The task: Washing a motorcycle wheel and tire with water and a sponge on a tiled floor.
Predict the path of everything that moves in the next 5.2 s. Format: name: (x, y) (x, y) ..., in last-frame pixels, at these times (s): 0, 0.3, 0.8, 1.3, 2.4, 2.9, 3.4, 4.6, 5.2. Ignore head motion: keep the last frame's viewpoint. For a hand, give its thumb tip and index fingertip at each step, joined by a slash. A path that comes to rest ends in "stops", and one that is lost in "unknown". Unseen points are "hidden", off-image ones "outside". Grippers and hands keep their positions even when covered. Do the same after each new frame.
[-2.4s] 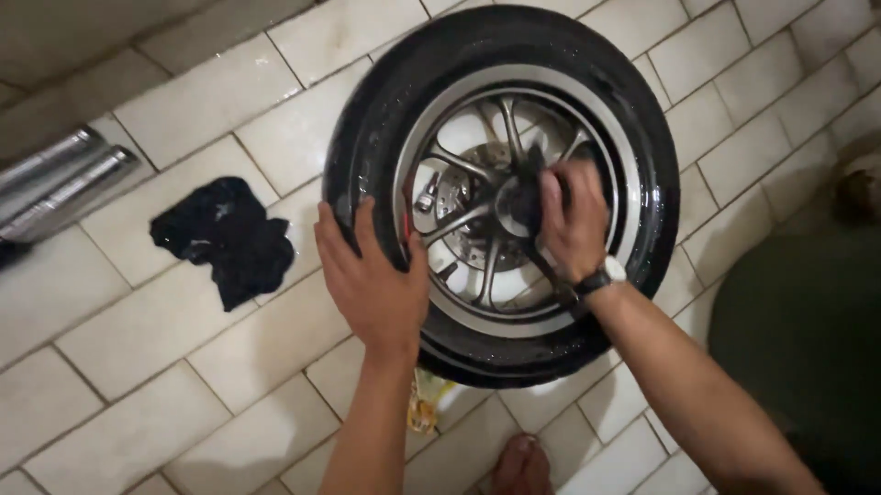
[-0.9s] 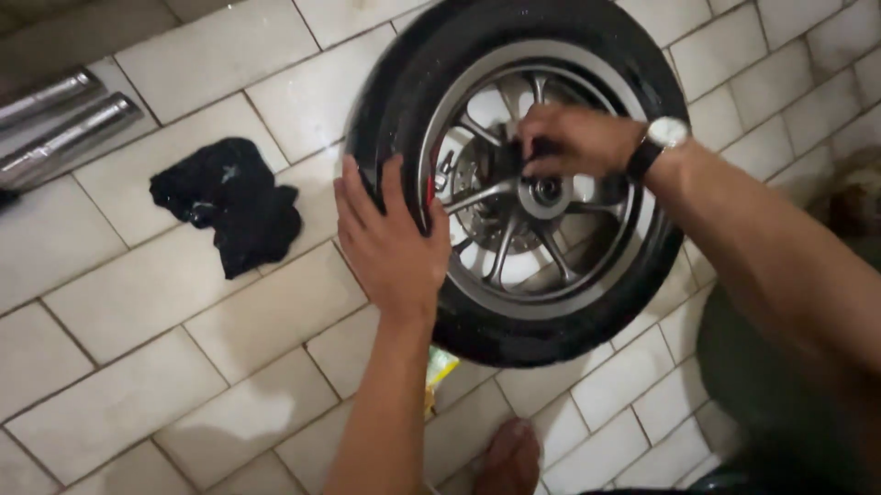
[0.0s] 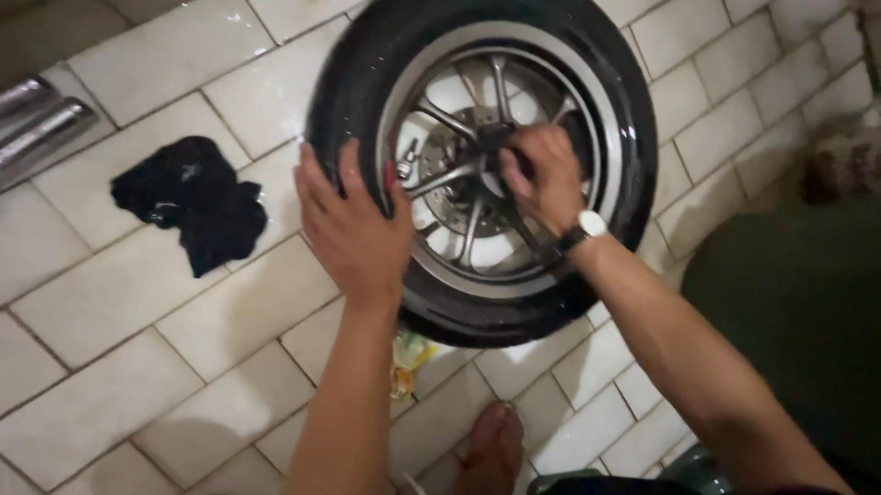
motorcycle wheel with black tire: (482, 162) (491, 167) (504, 165) (496, 170) (489, 148) (495, 151) (488, 150) (480, 156) (478, 166)
small black cloth: (504, 146) (481, 152) (630, 149) hidden hidden hidden hidden (422, 225) (448, 270)
left hand: (394, 188)/(346, 144) (398, 198)/(350, 157) (367, 182)/(309, 182) (326, 189)/(331, 186) (333, 182)/(311, 161) (354, 183)/(328, 165) (345, 187)/(335, 176) (346, 182)/(309, 179) (345, 188)/(306, 185)
right hand: (501, 158)/(508, 148) (471, 190)/(490, 193) (610, 176)/(611, 145) (388, 288)/(380, 240) (473, 330)/(473, 274) (555, 36)/outside (424, 342)/(417, 298) (413, 234)/(415, 215) (463, 287)/(453, 258)

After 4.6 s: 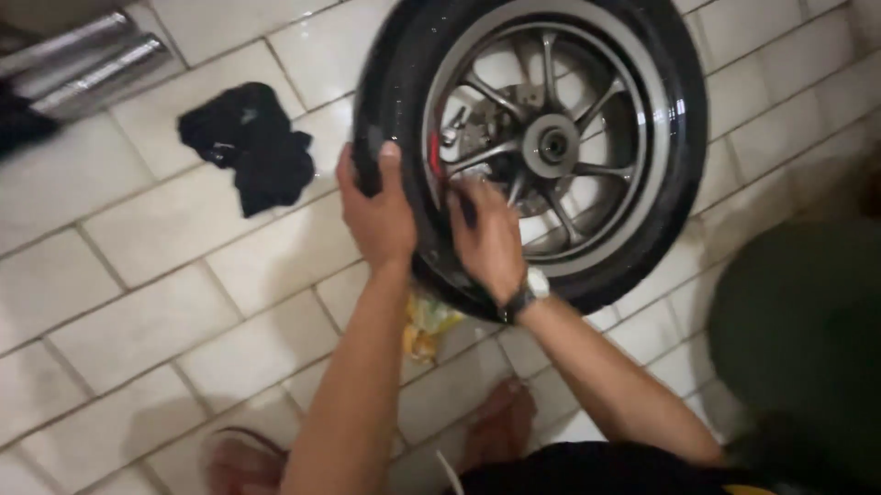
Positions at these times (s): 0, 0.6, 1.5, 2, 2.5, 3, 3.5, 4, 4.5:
motorcycle wheel with black tire: (531, 140) (545, 144) (594, 150) (600, 143) (648, 126) (609, 117) (676, 131) (625, 140) (542, 165)
small black cloth: (465, 209) (489, 256) hidden hidden hidden (683, 115) (717, 168) (746, 213) (771, 253)
left hand: (393, 161)/(355, 157) (392, 167)/(351, 163) (395, 179)/(360, 168) (388, 175)/(357, 165) (358, 180)/(375, 161) (386, 164)/(378, 162) (383, 174)/(389, 158) (386, 169)/(395, 167) (371, 188)/(378, 175)
right hand: (456, 218)/(459, 199) (503, 275)/(495, 244) (535, 66)/(524, 6) (534, 30)/outside (425, 215)/(412, 155) (681, 111)/(699, 68) (399, 64)/(391, 6) (585, 278)/(592, 251) (816, 239)/(791, 238)

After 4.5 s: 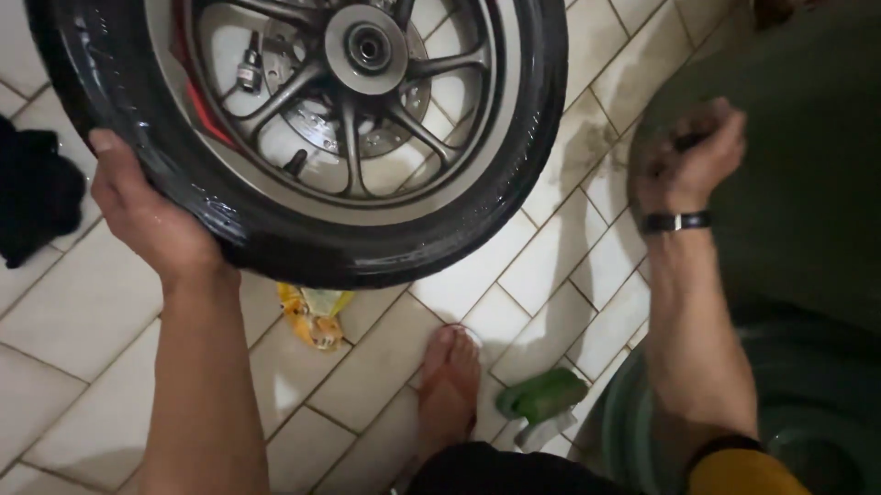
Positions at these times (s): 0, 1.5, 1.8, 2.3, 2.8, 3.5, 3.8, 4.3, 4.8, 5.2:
motorcycle wheel with black tire: (319, 58) (374, 77) stops
small black cloth: (688, 140) (620, 449) outside outside (767, 477) (355, 335) (259, 346) (182, 340) stops
green plastic water dipper: hidden outside outside outside hidden outside (630, 303) (597, 257) (515, 252) (515, 252)
yellow soap packet: (314, 313) (314, 313) (314, 313) (314, 313) (314, 313) (314, 313) (314, 313) (344, 269) (450, 222) (426, 131)
left hand: (95, 144)/(135, 126) (679, 437)/(607, 389) (767, 452)/(722, 407) outside/(863, 334) (804, 368)/(811, 394) (405, 338)/(372, 339) (310, 336)/(278, 331) (354, 281)/(332, 278) (442, 263)/(431, 241) (338, 158)/(319, 126)
right hand: (736, 112)/(708, 116) outside outside outside unknown

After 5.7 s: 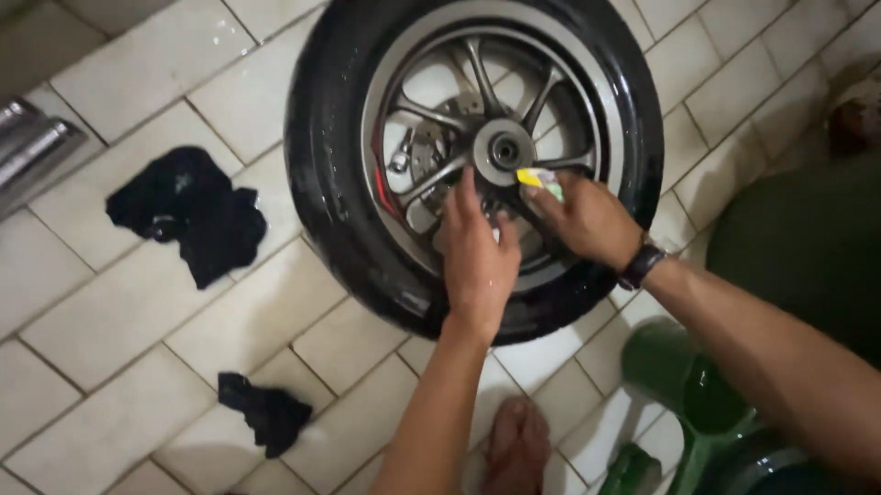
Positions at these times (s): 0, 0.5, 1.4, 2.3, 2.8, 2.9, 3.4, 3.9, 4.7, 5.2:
motorcycle wheel with black tire: (476, 148) (476, 148) (476, 148) (476, 148) (476, 148) (476, 148) (443, 154) (445, 146) (436, 137) (450, 149)
yellow soap packet: (540, 182) (569, 207) (149, 252) (189, 351) stops
green scrub brush: (629, 470) (629, 470) (629, 470) (592, 373) (629, 314) (639, 310) (564, 303) (619, 239) (581, 247) (543, 267)
left hand: (505, 217)/(471, 174) (551, 233)/(542, 208) (139, 262)/(137, 259) (475, 312)/(474, 294) (626, 382)/(607, 317) (603, 372)/(573, 311) (531, 351)/(518, 276) (524, 337)/(520, 282) (452, 371)/(451, 268) (469, 359)/(451, 279)
right hand: (532, 196)/(549, 197) (593, 167)/(553, 171) (498, 403)/(508, 374) (611, 390)/(662, 351) (639, 301)/(652, 280) (635, 306)/(663, 281) (576, 318)/(592, 279) (594, 266)/(616, 246) (565, 278)/(578, 249) (544, 268)/(540, 260)

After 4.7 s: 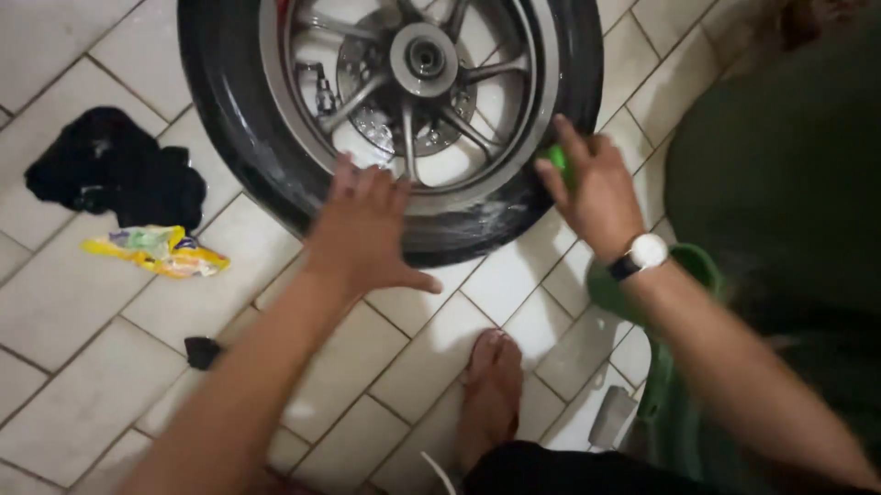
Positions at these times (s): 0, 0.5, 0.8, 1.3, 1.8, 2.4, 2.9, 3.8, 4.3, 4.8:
motorcycle wheel with black tire: (394, 62) (403, 75) (392, 87) (438, 85) (450, 100) (429, 102) (430, 116) (433, 120) (434, 121) (428, 130)
green scrub brush: (559, 162) (510, 187) (478, 203) (420, 232) (298, 165) (413, 235) (563, 168) (412, 221) (589, 190) (578, 196)
left hand: (427, 294)/(414, 188) (446, 283)/(417, 201) (446, 291)/(416, 217) (292, 185)/(242, 177) (332, 208)/(248, 190) (276, 211)/(255, 172) (281, 210)/(257, 175) (287, 210)/(258, 173) stops
right hand: (537, 185)/(547, 152) (519, 184)/(514, 176) (493, 206)/(500, 187) (422, 274)/(395, 206) (335, 84)/(307, 21) (416, 254)/(398, 206) (559, 180)/(553, 140) (413, 250)/(401, 198) (596, 220)/(578, 202) (513, 26)/outside

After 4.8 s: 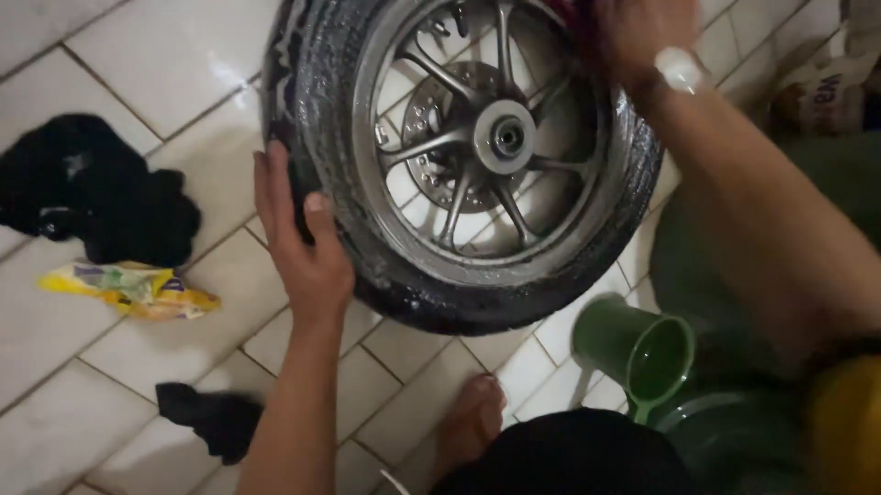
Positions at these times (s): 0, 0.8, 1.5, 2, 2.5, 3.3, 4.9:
motorcycle wheel with black tire: (471, 132) (455, 130) (470, 143) (459, 156) (476, 151) (462, 130) (492, 144)
green scrub brush: (603, 236) (585, 244) (367, 210) (371, 19) outside (667, 99) (539, 317)
left hand: (316, 196)/(282, 148) (343, 200)/(263, 151) (265, 188)/(259, 133) (274, 193)/(272, 140) (293, 193)/(287, 140) (328, 181)/(272, 126) (337, 185)/(283, 129)
right hand: (583, 43)/outside (575, 232)/(598, 204) (352, 230)/(354, 167) (342, 48)/(366, 6) outside (664, 109)/(683, 78) (523, 315)/(541, 272)

